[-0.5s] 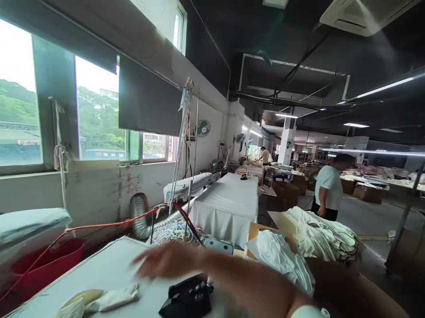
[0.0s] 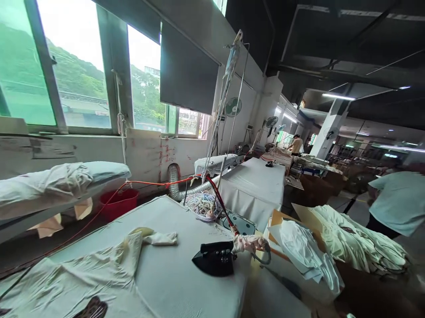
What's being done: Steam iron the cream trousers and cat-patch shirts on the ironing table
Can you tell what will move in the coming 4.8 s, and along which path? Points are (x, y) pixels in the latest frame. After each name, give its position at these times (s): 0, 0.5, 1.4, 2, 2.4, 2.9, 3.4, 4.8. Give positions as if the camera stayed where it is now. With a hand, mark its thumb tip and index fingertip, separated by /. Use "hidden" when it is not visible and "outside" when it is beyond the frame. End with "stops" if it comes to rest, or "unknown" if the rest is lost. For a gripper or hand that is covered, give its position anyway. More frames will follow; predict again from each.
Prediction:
black steam iron: (215, 259) (215, 259) (211, 260) outside hidden hidden outside outside
cream cat-patch shirt: (86, 283) outside outside outside outside outside outside outside

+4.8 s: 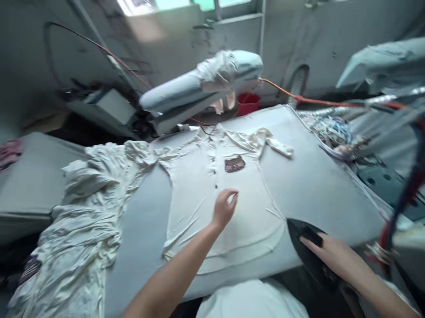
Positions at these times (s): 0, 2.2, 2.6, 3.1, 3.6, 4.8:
black steam iron: (313, 252) (316, 168) stops
cream cat-patch shirt: (218, 196) (221, 257) (206, 254) (205, 235) (213, 236) (208, 255)
left hand: (235, 197)/(237, 196) (187, 295)/(186, 281) (161, 233)/(160, 235) (204, 196)/(204, 194) (218, 192)/(217, 186) (197, 222)/(201, 222)
right hand: (300, 237)/(303, 242) (275, 295)/(270, 276) (202, 201)/(200, 194) (245, 191)/(240, 188) (244, 214)/(242, 201) (229, 207)/(230, 210)

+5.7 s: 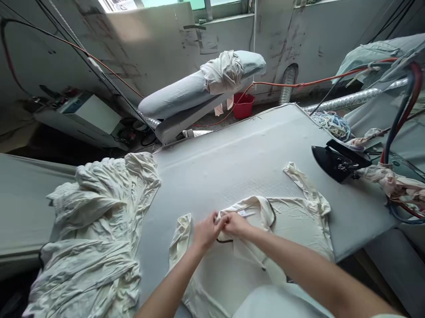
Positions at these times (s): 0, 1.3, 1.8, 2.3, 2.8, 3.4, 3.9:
black steam iron: (337, 161) (323, 182) (295, 211) (270, 223) (246, 206) (238, 232) (202, 239)
cream cat-patch shirt: (249, 256) (265, 258) (259, 260) (256, 256) (256, 260) (253, 265) (240, 266)
left hand: (219, 218)/(216, 224) (243, 240)/(245, 239) (260, 197)/(255, 194) (243, 200)/(243, 197) (221, 211)/(226, 207) (197, 244)/(195, 251) (179, 260)/(174, 269)
right hand: (220, 226)/(224, 231) (314, 202)/(317, 198) (283, 209)/(291, 211) (258, 218)/(265, 219) (234, 227)/(244, 222) (219, 225)/(227, 229) (188, 277)/(200, 260)

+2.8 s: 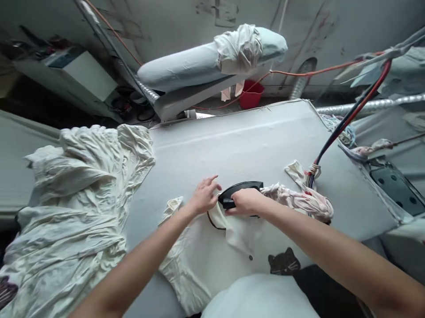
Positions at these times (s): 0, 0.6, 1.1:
black steam iron: (240, 196) (225, 221) (188, 223)
cream cat-patch shirt: (242, 249) (239, 253) (226, 253)
left hand: (214, 197)/(220, 195) (186, 227)/(182, 232) (165, 239)/(158, 247)
right hand: (226, 216)/(237, 212) (211, 212)/(219, 216) (172, 257)/(187, 242)

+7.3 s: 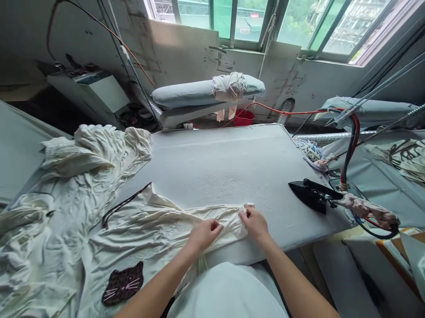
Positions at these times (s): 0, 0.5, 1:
cream cat-patch shirt: (146, 247) (125, 235) (141, 222)
right hand: (241, 211)/(243, 211) (253, 220)/(255, 223) (247, 178)/(249, 183)

